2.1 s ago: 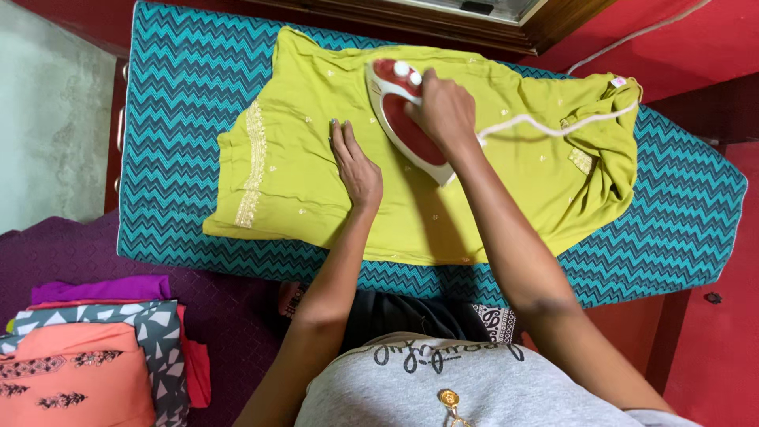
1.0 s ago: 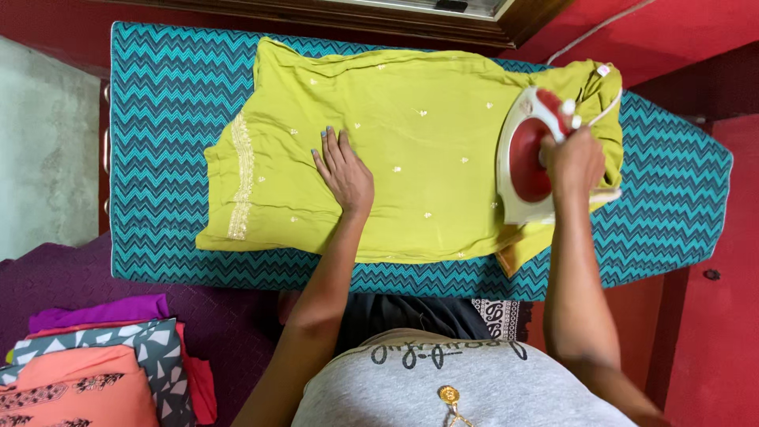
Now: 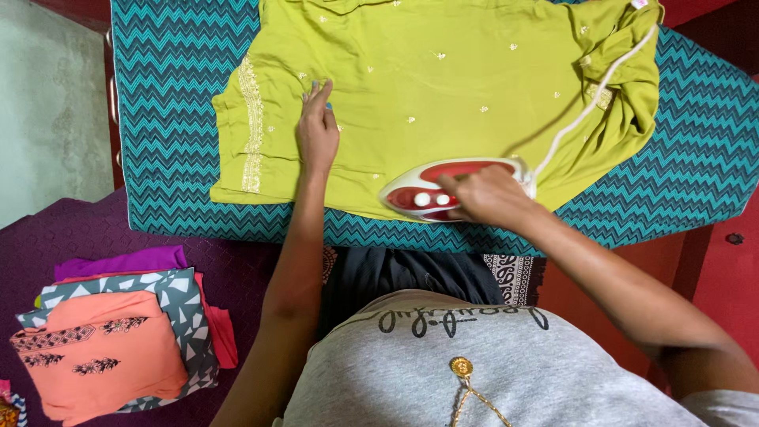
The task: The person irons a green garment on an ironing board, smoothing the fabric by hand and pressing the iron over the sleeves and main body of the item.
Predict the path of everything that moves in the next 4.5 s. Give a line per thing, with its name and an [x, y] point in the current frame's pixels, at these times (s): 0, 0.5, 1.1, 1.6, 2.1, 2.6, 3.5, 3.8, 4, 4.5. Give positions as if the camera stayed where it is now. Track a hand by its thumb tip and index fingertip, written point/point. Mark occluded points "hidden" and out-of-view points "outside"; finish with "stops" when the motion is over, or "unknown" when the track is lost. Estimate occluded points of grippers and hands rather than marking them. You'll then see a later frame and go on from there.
red and white steam iron: [454, 190] [434, 190] [459, 131] [577, 142] [694, 105] [655, 76] [502, 160] [513, 150] [510, 108] [499, 101]
lime green embroidered tunic: [429, 104] [429, 104] [429, 104] [429, 104] [427, 104] [488, 139] stops
left hand: [324, 109]/[327, 82] [308, 101]/[310, 73] [371, 124]/[354, 101] [536, 220]/[521, 176] [566, 185]/[579, 168] [628, 216]/[656, 189] [428, 62]/[419, 42] [427, 26]/[430, 19] [433, 15]/[437, 6] [383, 41]/[388, 36]
right hand: [447, 219]/[436, 175] [421, 202]/[436, 176] [463, 126]/[488, 109] [585, 137]/[610, 110] [709, 104]/[744, 82] [669, 80]/[707, 49] [504, 167]/[521, 137] [520, 146]/[544, 125] [517, 105]/[543, 77] [507, 107]/[522, 77]

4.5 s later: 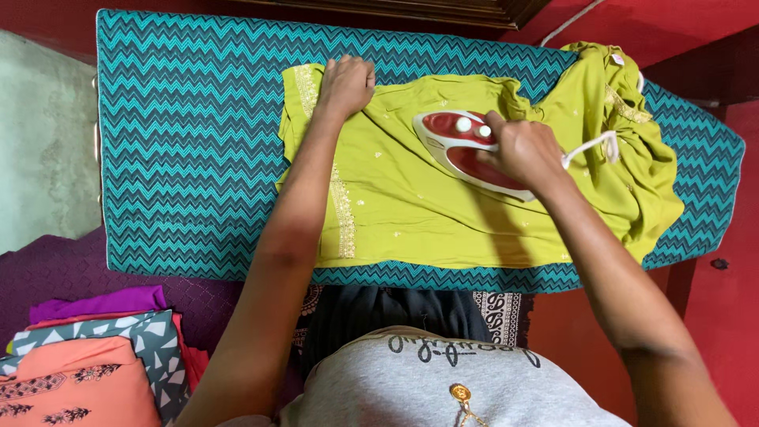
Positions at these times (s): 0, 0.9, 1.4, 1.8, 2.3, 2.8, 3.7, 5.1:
red and white steam iron: [472, 151] [427, 112] [397, 100] [423, 111] [367, 139] [383, 169] [372, 129] [336, 194]
lime green embroidered tunic: [474, 178] [472, 172] [464, 167] [450, 161] [443, 155] [451, 157] [446, 156] [434, 163]
left hand: [363, 87]/[368, 84] [357, 77]/[354, 73] [318, 66]/[323, 67] [305, 55]/[300, 56] [305, 49]/[297, 49] [365, 69]/[359, 53] [301, 79]/[288, 66] [256, 69]/[251, 68]
right hand: [480, 156]/[493, 128] [430, 111]/[445, 85] [400, 98]/[413, 70] [420, 107]/[438, 80] [369, 129]/[389, 114] [386, 172]/[404, 149] [373, 129]/[394, 104] [324, 198]/[328, 170]

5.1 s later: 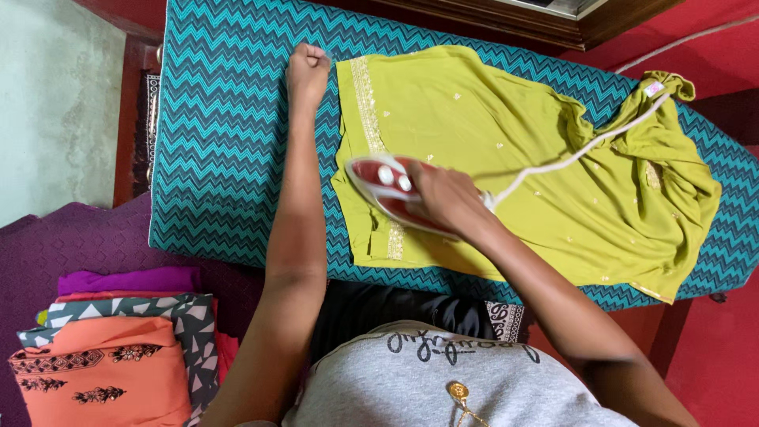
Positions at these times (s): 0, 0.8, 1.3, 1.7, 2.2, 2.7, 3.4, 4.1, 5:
red and white steam iron: [409, 195] [472, 167] [457, 169] [427, 127] [475, 216] [435, 162] [453, 239] [466, 207] [449, 233]
lime green embroidered tunic: [519, 176] [528, 177] [525, 176] [529, 172] [531, 173] [529, 177] [527, 183] [531, 188] [532, 180]
left hand: [328, 57]/[322, 55] [350, 42]/[341, 29] [369, 117]/[352, 112] [355, 108]/[350, 114] [356, 114]/[344, 115] [364, 162]/[353, 159] [354, 152]/[351, 150] [409, 257]/[406, 254] [368, 190]/[355, 161]
right hand: [399, 198]/[402, 170] [476, 172]/[494, 149] [460, 173]/[473, 148] [430, 120]/[448, 99] [471, 220]/[480, 185] [440, 159]/[446, 132] [451, 259]/[444, 216] [475, 213]/[478, 181] [451, 244]/[469, 216]

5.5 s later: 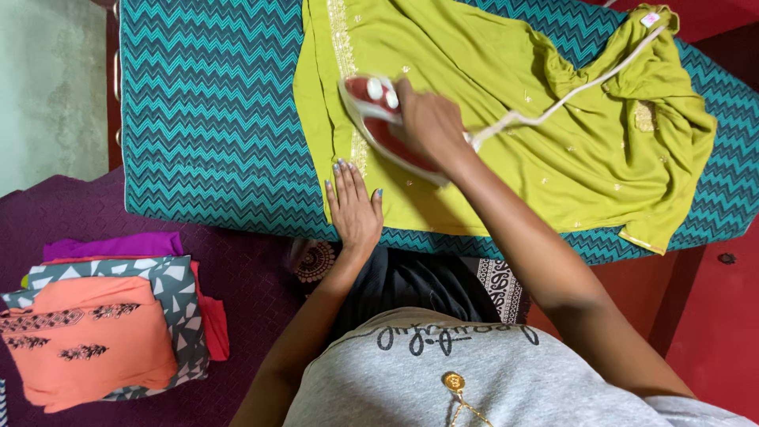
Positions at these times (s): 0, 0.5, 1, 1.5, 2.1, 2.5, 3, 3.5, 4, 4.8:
red and white steam iron: [391, 128] [473, 129] [396, 117] [436, 194] [533, 186] [512, 178] [524, 100] [443, 20] [429, 36] [521, 161]
lime green embroidered tunic: [500, 125] [500, 125] [500, 125] [499, 122] [449, 122] [442, 119] [440, 103] [443, 100] stops
left hand: [377, 189]/[350, 164] [416, 153]/[402, 120] [376, 186]/[352, 160] [331, 143]/[288, 138] [211, 155]/[193, 150] [377, 53]/[364, 14] outside outside [359, 61]/[350, 28] [387, 4]/outside
right hand: [396, 122]/[404, 88] [479, 131]/[500, 104] [386, 113]/[411, 95] [428, 212]/[425, 165] [540, 198]/[551, 160] [526, 190]/[532, 151] [533, 103]/[545, 63] [443, 10]/outside [434, 25]/outside [528, 183]/[526, 146]

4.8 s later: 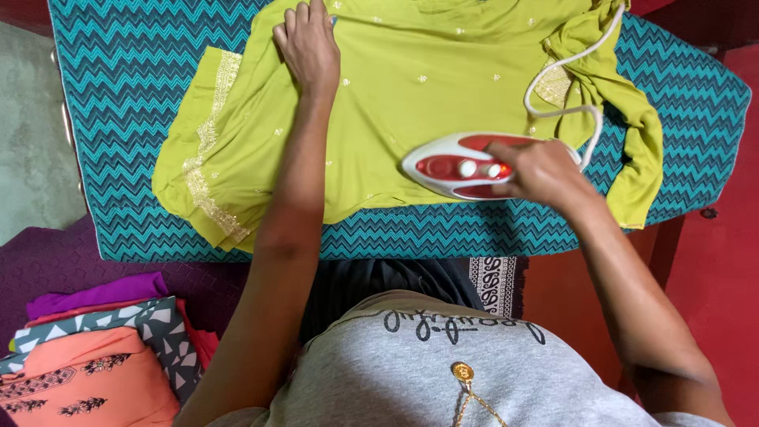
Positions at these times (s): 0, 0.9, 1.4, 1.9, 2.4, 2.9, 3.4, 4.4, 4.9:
red and white steam iron: [484, 167] [578, 224] [659, 175] [713, 85] [690, 133] [683, 127] [705, 82] stops
lime green embroidered tunic: [401, 109] [410, 110] [326, 125] [349, 129] [352, 137] [336, 138] [333, 134] [309, 129] [564, 123]
left hand: [331, 18]/[321, 11] [444, 215]/[452, 188] [223, 198]/[221, 196] [437, 135]/[437, 98] [406, 144]/[398, 124] [457, 113]/[451, 76] [437, 112]/[429, 90] [280, 163]/[262, 160] [538, 106]/[551, 83]
right hand: [493, 188]/[487, 151] [569, 223]/[592, 193] [661, 175]/[683, 157] [713, 93]/[743, 91] [647, 147]/[671, 162] [627, 143]/[657, 151] [661, 100]/[682, 106] [363, 201]/[374, 167] [639, 213]/[642, 168]

